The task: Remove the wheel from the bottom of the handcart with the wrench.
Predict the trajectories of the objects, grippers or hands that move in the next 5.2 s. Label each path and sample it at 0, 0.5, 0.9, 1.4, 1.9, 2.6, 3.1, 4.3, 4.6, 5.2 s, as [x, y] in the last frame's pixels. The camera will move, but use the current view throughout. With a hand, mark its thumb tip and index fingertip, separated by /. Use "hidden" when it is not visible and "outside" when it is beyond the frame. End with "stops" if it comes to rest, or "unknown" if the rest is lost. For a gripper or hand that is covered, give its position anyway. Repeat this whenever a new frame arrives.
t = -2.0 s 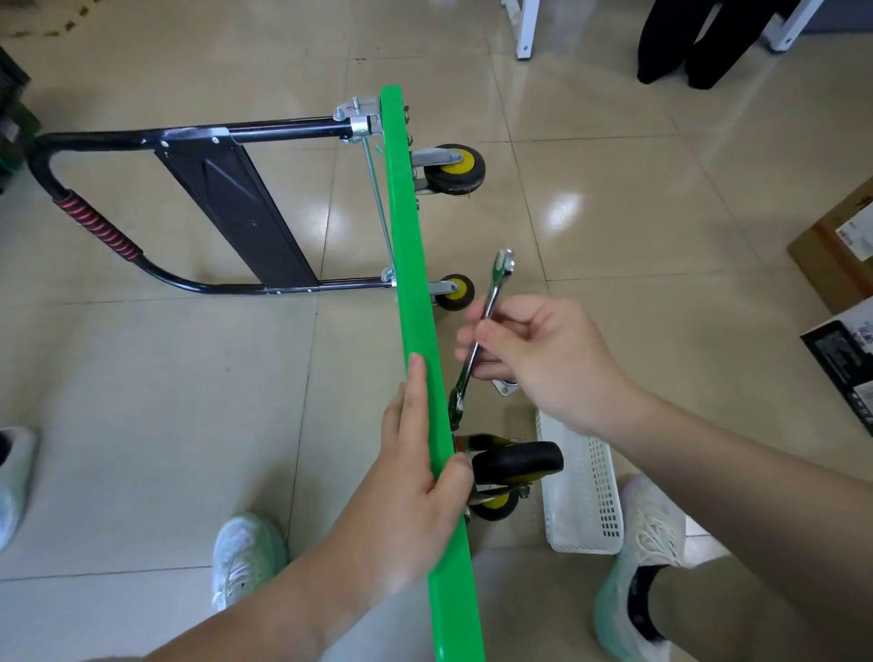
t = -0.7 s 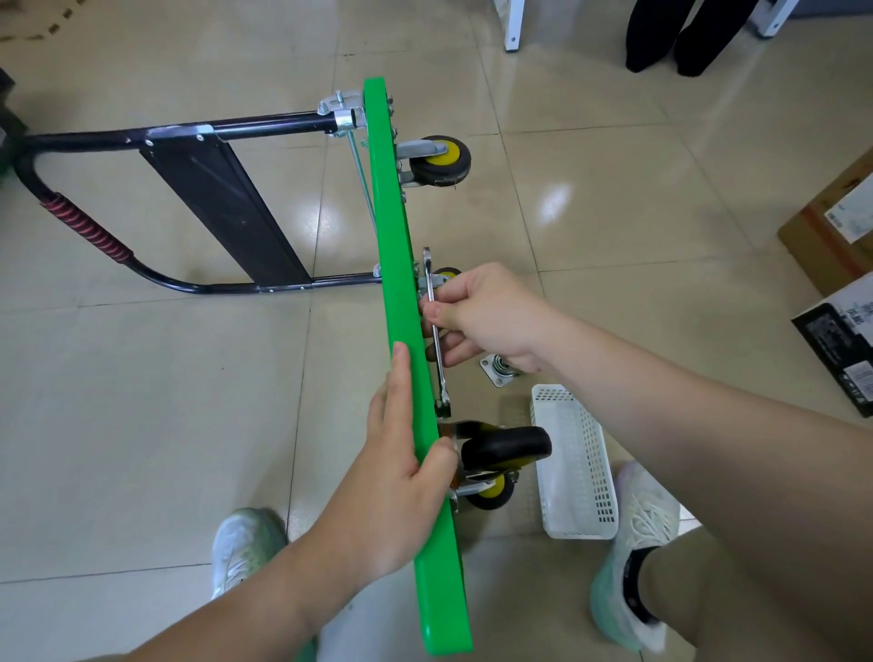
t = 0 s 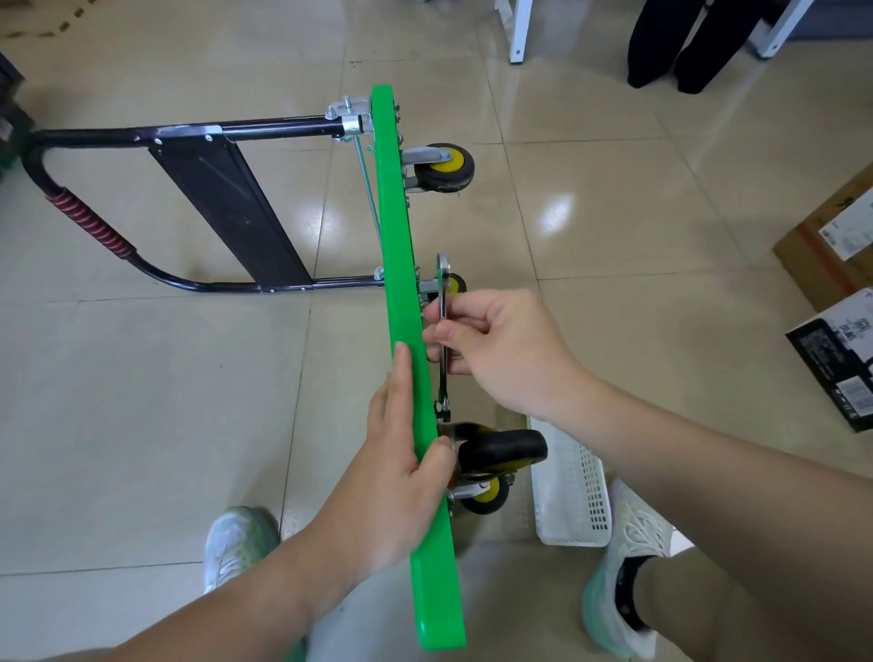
silver combination wrench: [443, 337] [475, 322] [445, 341] [444, 332] [491, 307] [439, 354] [439, 355] [458, 382] [445, 369] [448, 346]
right hand: [438, 325]/[424, 316] [470, 297]/[461, 299] [435, 316]/[430, 321] [439, 313]/[426, 314] [486, 295]/[485, 275] [429, 333]/[423, 342] [421, 333]/[420, 345] [447, 385]/[440, 379] [429, 367]/[425, 349] [438, 308]/[436, 315]

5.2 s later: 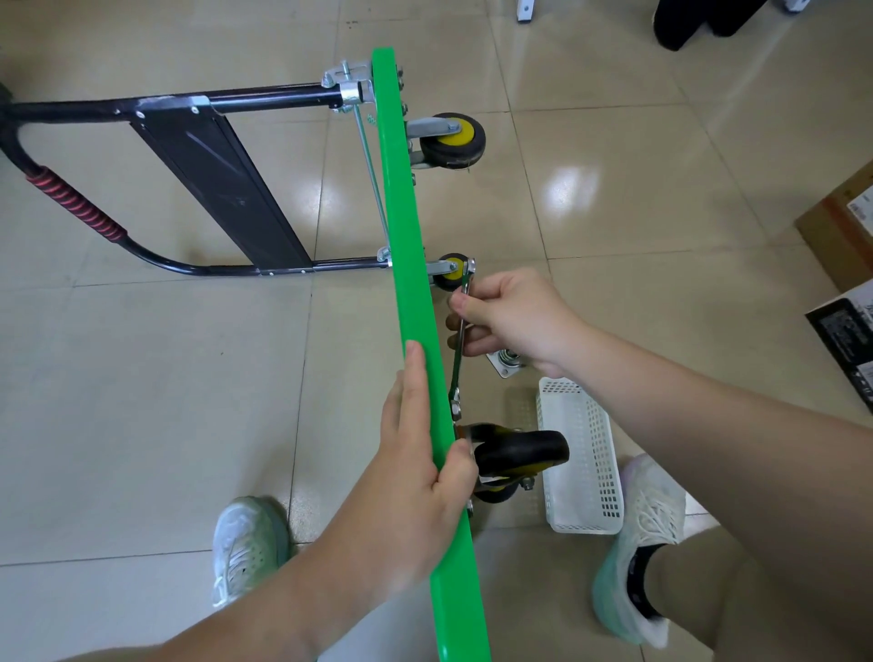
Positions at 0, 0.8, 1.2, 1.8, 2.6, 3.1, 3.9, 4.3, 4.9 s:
silver combination wrench: [461, 340] [456, 348] [451, 348] [451, 349] [470, 378] [473, 333] [449, 349] [454, 348] [474, 388]
right hand: [450, 299]/[448, 306] [439, 314]/[439, 323] [434, 319]/[430, 329] [438, 321]/[431, 330] [457, 383]/[454, 380] [467, 300]/[461, 301] [435, 322]/[428, 335] [439, 328]/[428, 328] [460, 398]/[457, 392]

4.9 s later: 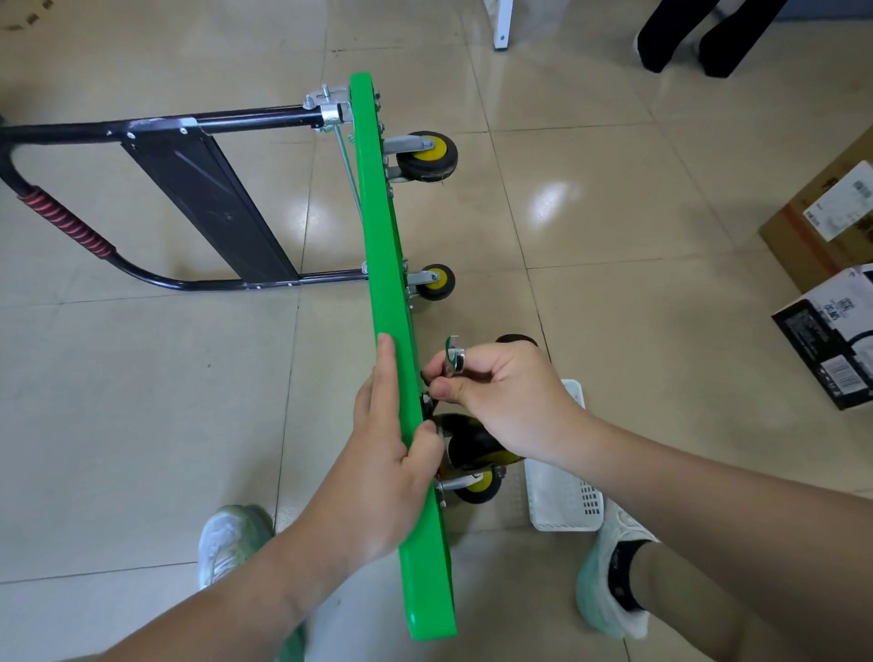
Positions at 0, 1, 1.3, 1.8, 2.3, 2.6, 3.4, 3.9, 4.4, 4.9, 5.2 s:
silver combination wrench: [441, 377] [452, 316] [433, 332] [422, 343] [438, 354] [447, 378] [451, 325] [422, 343] [441, 347] [444, 379] [451, 373]
right hand: [428, 388]/[423, 379] [451, 297]/[446, 290] [425, 301]/[423, 308] [409, 320]/[402, 328] [428, 346]/[424, 335] [436, 388]/[430, 382] [447, 297]/[441, 296] [408, 317]/[404, 327] [433, 327]/[428, 323] [432, 390]/[428, 384] [444, 374]/[442, 360]

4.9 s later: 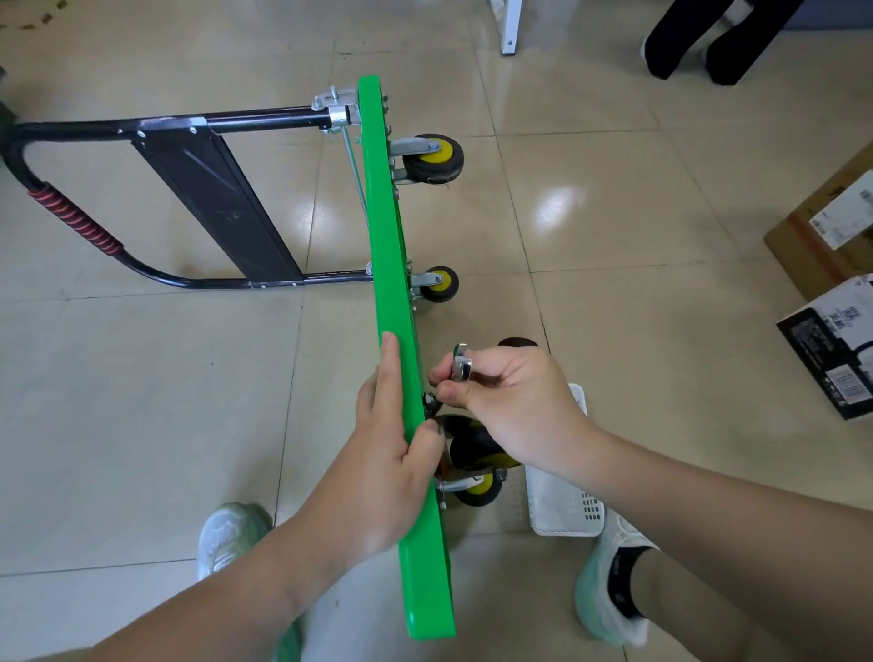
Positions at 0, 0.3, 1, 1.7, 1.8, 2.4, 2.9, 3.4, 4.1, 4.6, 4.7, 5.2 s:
silver combination wrench: [447, 379] [454, 373] [446, 331] [426, 345] [431, 343] [448, 379] [458, 374] [442, 333] [429, 342] [448, 375] [450, 390] [474, 356]
right hand: [434, 391]/[431, 384] [447, 375]/[445, 360] [443, 290]/[437, 297] [415, 315]/[412, 326] [419, 319]/[412, 321] [439, 381]/[431, 376] [454, 369]/[448, 357] [437, 293]/[431, 301] [418, 322]/[410, 325] [441, 379]/[428, 371] [444, 397]/[433, 388] [473, 351]/[469, 339]

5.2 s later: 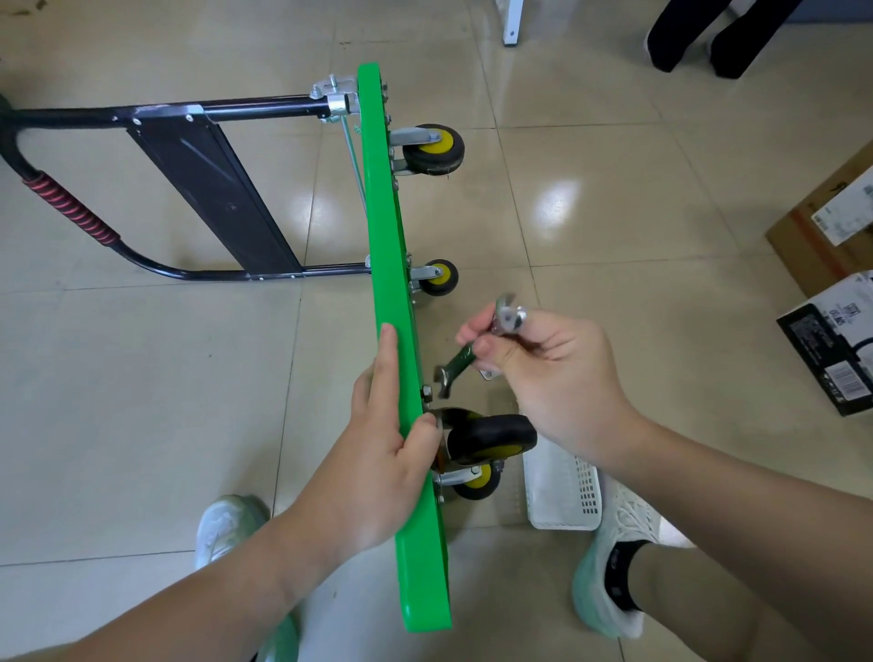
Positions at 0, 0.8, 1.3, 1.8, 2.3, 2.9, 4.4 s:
silver combination wrench: [473, 348] [436, 331] [425, 337] [453, 367] [482, 326] [434, 330] [460, 383]
right hand: [472, 343]/[468, 330] [429, 294]/[428, 305] [415, 309]/[412, 321] [451, 366]/[440, 362] [484, 311]/[478, 304] [427, 286]/[427, 298] [459, 388]/[445, 373]

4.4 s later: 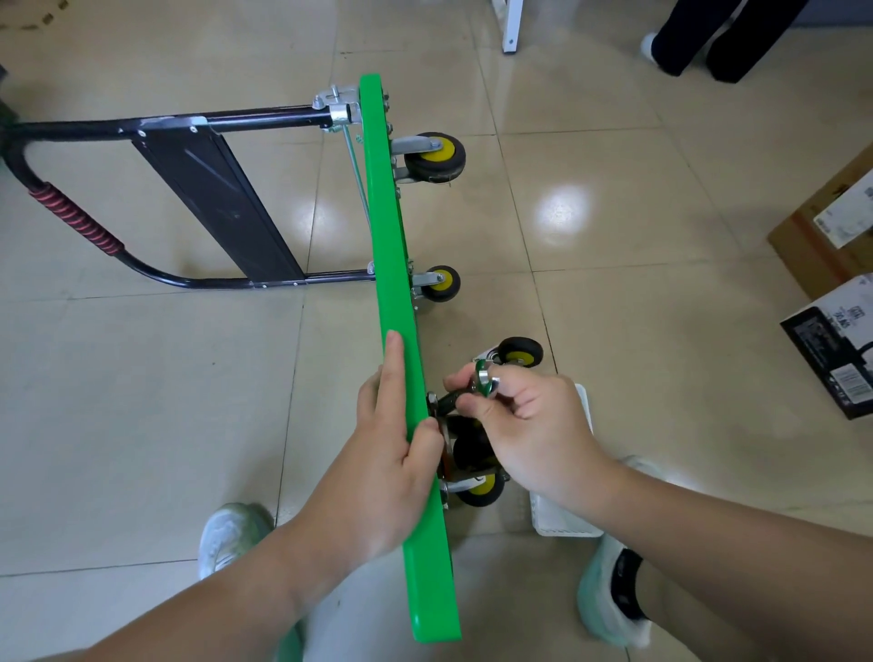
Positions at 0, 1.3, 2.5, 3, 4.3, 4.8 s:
silver combination wrench: [464, 392] [427, 348] [479, 356] [448, 335] [444, 357] [469, 392]
right hand: [463, 396]/[449, 382] [415, 316]/[409, 328] [479, 353]/[471, 340] [447, 304]/[436, 307] [434, 346]/[427, 346] [469, 393]/[457, 382]

